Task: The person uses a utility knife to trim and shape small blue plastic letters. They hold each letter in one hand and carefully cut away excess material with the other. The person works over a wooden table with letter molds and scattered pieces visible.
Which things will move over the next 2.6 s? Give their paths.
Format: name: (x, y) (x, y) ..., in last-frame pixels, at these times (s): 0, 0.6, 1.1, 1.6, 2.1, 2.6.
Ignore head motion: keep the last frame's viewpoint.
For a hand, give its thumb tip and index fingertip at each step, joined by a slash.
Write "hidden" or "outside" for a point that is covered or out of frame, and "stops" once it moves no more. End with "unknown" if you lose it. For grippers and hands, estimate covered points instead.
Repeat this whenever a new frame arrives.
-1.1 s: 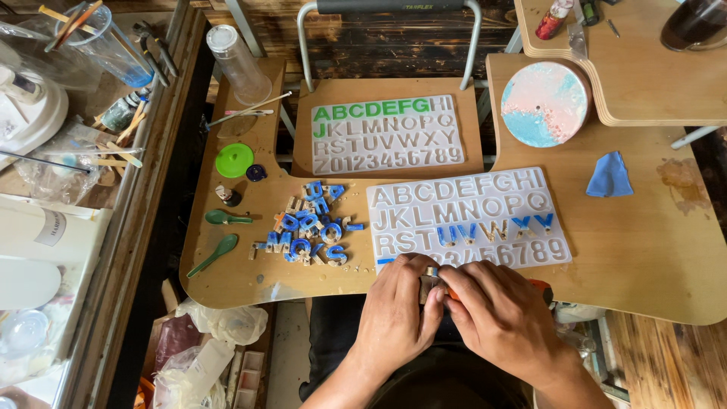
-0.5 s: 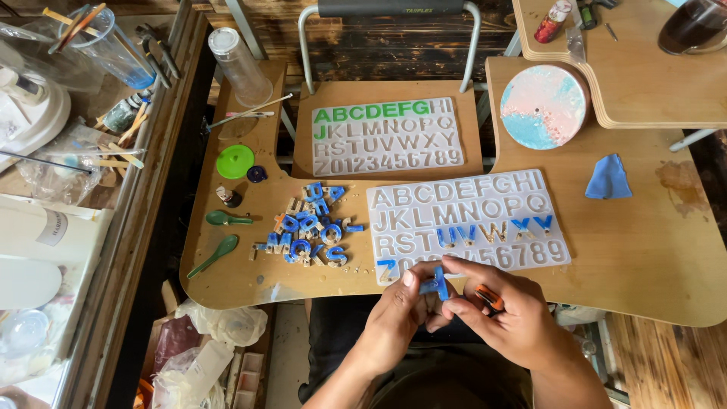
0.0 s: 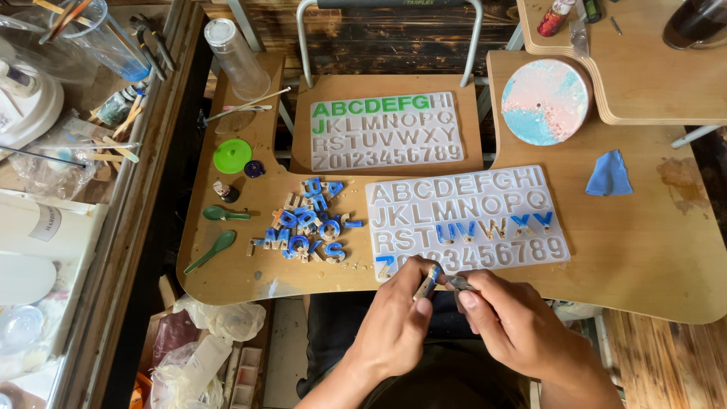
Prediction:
blue resin letter T: (428, 282) (429, 296) (430, 295) (432, 289) (436, 287) (446, 280)
orange and black utility knife: (463, 286) (450, 291) (449, 289) (449, 281) (476, 296) (485, 295)
left hand: (423, 301)/(446, 285) (440, 312)/(437, 286) (441, 309)/(434, 288) (443, 302)/(435, 281) (413, 281)/(435, 263) (439, 282)/(438, 264)
right hand: (470, 300)/(458, 297) (456, 299)/(459, 302) (452, 301)/(456, 303) (451, 294)/(467, 310) (438, 314)/(441, 263) (452, 301)/(455, 260)

